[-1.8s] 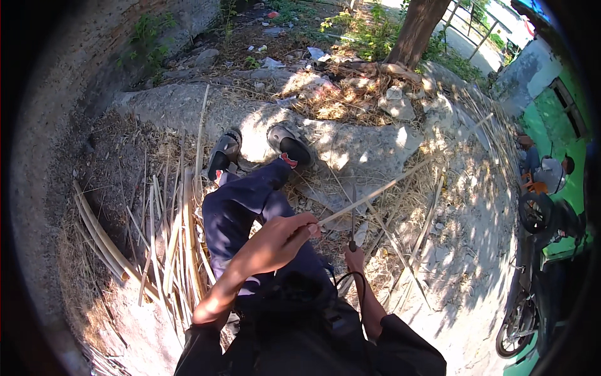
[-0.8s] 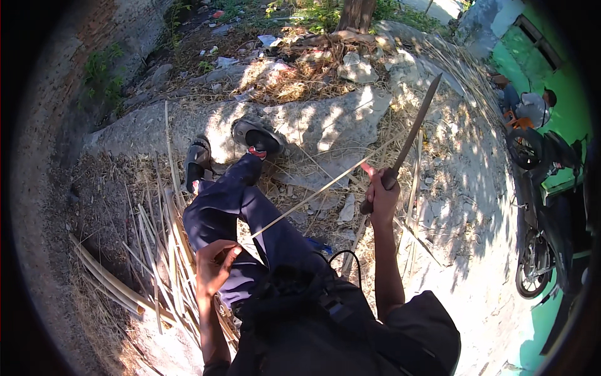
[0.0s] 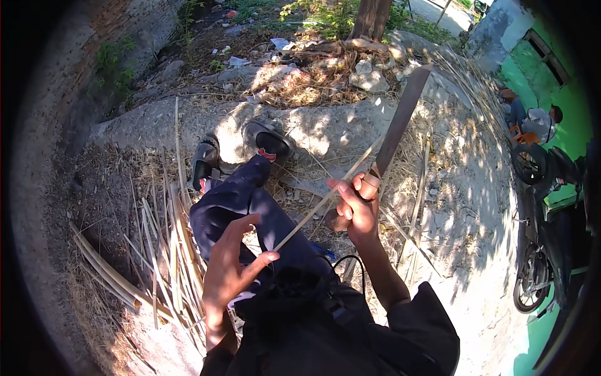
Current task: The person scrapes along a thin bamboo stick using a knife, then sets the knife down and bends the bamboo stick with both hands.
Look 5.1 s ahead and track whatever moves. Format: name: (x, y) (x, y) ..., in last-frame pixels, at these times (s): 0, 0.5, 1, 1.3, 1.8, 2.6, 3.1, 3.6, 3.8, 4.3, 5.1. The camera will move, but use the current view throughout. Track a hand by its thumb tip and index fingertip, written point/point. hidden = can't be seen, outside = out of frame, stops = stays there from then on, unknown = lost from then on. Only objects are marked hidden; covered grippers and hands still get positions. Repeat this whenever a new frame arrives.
long-bladed machete knife: (392, 141) (377, 138) (347, 129) (291, 169) (287, 181) (275, 175) (308, 143) (308, 149) (320, 145) (344, 142) (374, 154)
thin bamboo stick: (315, 210) (301, 200) (293, 203) (281, 215) (292, 219) (297, 217) (296, 218) (297, 218) (297, 220) (296, 229) (278, 230)
left hand: (278, 256)/(256, 217) (281, 234)/(279, 231) (280, 223)/(281, 224) (281, 215)/(280, 220) (294, 219)/(289, 224) (295, 223)/(289, 227) (289, 229)/(286, 237) (289, 230)/(285, 238) (288, 231)/(284, 239) (285, 239)/(281, 248) (277, 234)/(274, 234)
right hand: (343, 184)/(355, 186) (339, 189)/(349, 191) (343, 204)/(347, 205) (318, 219)/(329, 213) (317, 225)/(327, 218) (319, 214)/(332, 206) (329, 202)/(342, 196) (332, 202)/(342, 194) (339, 198)/(348, 193) (348, 191)/(357, 194) (365, 191)/(367, 200)

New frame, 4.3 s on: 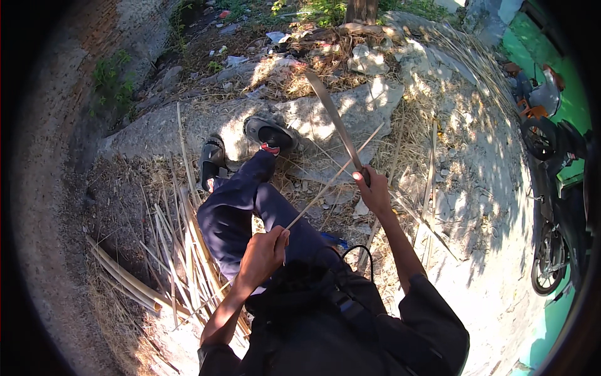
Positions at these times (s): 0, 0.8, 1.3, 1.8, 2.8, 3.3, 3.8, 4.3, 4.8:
long-bladed machete knife: (340, 127) (373, 137) (307, 157) (308, 152) (262, 139) (259, 136) (276, 130) (272, 121) (352, 125)
thin bamboo stick: (296, 220) (280, 222) (305, 206) (310, 206) (274, 207) (264, 206) (267, 222) (259, 222) (193, 240)
left hand: (286, 231)/(283, 240) (279, 226)/(276, 227) (313, 203)/(312, 205) (316, 204)/(318, 210) (272, 211)/(280, 220) (263, 214)/(271, 221) (265, 224)/(270, 228) (260, 227)/(261, 226) (194, 238)/(198, 240)
right hand: (349, 177)/(359, 179) (368, 175)/(371, 184) (335, 205)/(346, 198) (336, 202)/(344, 193) (308, 185)/(308, 172) (304, 178)/(305, 167) (317, 166)/(321, 158) (315, 164)/(318, 150) (364, 148)/(369, 150)

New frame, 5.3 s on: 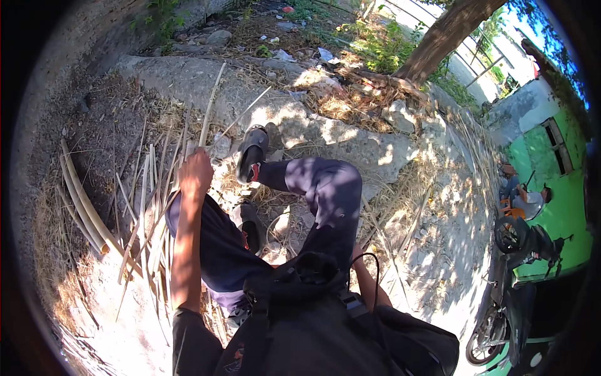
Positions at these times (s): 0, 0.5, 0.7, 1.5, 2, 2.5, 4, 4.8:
long-bladed machete knife: hidden hidden hidden (350, 211) (349, 206) (347, 223) (313, 85) (339, 55)
thin bamboo stick: (191, 179) (200, 167) (212, 164) (257, 127) (262, 123) (274, 108) (291, 55) (325, 55)
left hand: (206, 154)/(201, 155) (216, 149)/(210, 149) (222, 149)/(217, 151) (264, 123)/(260, 127) (261, 122)/(257, 127) (275, 111)/(274, 107) (271, 98)/(262, 85) (293, 129)/(291, 127)
right hand: (344, 244)/(351, 244) (345, 249)/(351, 250) (342, 262)/(348, 263) (333, 272)/(339, 274) (332, 258)/(339, 260) (338, 253)/(347, 252) (295, 119)/(302, 122) (307, 81)/(316, 84)

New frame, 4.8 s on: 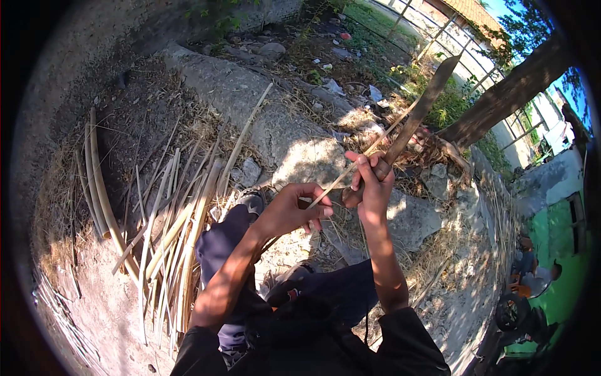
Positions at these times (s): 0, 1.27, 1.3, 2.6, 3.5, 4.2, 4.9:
long-bladed machete knife: (406, 133) (381, 140) (382, 143) (302, 182) (385, 174) (396, 165) (243, 289)
thin bamboo stick: (390, 130) (347, 123) (349, 122) (156, 169) (184, 245) (245, 282) (297, 281)
left hand: (332, 213)/(330, 206) (304, 246)/(311, 248) (304, 247)/(311, 249) (261, 235)/(273, 232) (223, 318)/(189, 293) (247, 291)/(251, 296) (287, 307)/(292, 319)
right hand: (362, 156)/(371, 162) (321, 211)/(343, 208) (323, 212)/(344, 208) (309, 258)/(321, 248) (363, 222)/(375, 217) (376, 218)/(377, 222) (296, 312)/(310, 282)

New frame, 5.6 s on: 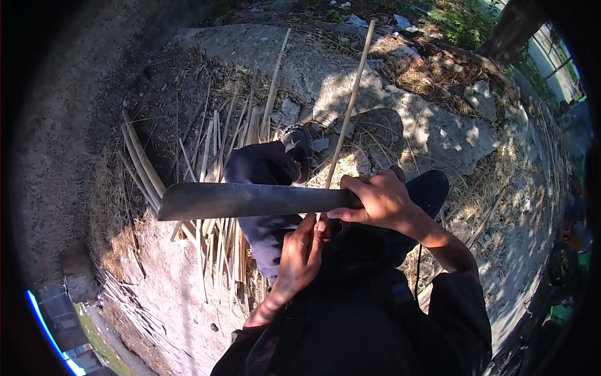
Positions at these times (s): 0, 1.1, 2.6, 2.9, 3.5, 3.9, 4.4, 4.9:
long-bladed machete knife: (274, 199) (273, 180) (298, 115) (297, 126) (307, 106) (302, 107) (312, 81) (278, 84)
thin bamboo stick: (329, 180) (325, 177) (319, 183) (319, 188) (316, 186) (313, 188) (300, 187) (280, 190)
left hand: (326, 222)/(323, 234) (319, 221)/(315, 230) (312, 223)/(311, 238) (314, 227)/(312, 240) (308, 229)/(306, 245) (305, 233)/(305, 245) (293, 234)/(294, 245) (281, 237)/(281, 247)
right hand: (330, 217)/(345, 185) (331, 201)/(345, 169) (347, 157)/(361, 145) (352, 155)/(363, 143) (354, 140)/(362, 135) (354, 131)/(364, 130) (349, 110)/(357, 114) (325, 103)/(335, 104)

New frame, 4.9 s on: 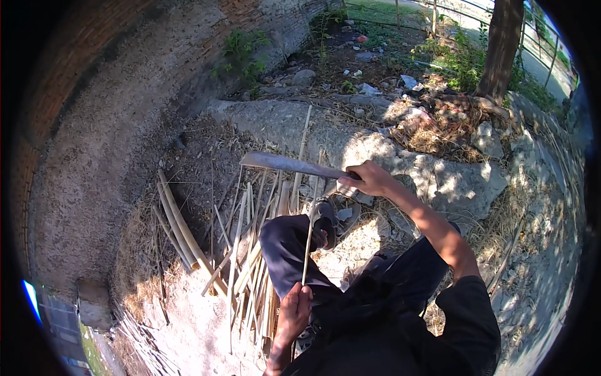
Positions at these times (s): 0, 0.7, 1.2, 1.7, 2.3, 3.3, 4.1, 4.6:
long-bladed machete knife: (302, 166) (396, 164) (399, 203) (393, 207) (377, 219) stops
thin bamboo stick: (307, 252) (248, 249) (284, 209) (290, 205) (293, 210) (313, 149) (429, 97) (414, 79)
left hand: (307, 289)/(307, 298) (255, 282)/(261, 291) (278, 220)/(275, 221) (307, 206)/(307, 196) (308, 212)/(312, 199) (309, 200)/(297, 190) (305, 199)/(297, 195) (307, 200)/(300, 199)
right hand: (340, 181)/(349, 180) (396, 184)/(407, 190) (399, 225)/(407, 224) (399, 238)/(403, 229) (383, 218)/(382, 213) (398, 212)/(394, 216) (421, 186)/(414, 194) (409, 188)/(405, 196)

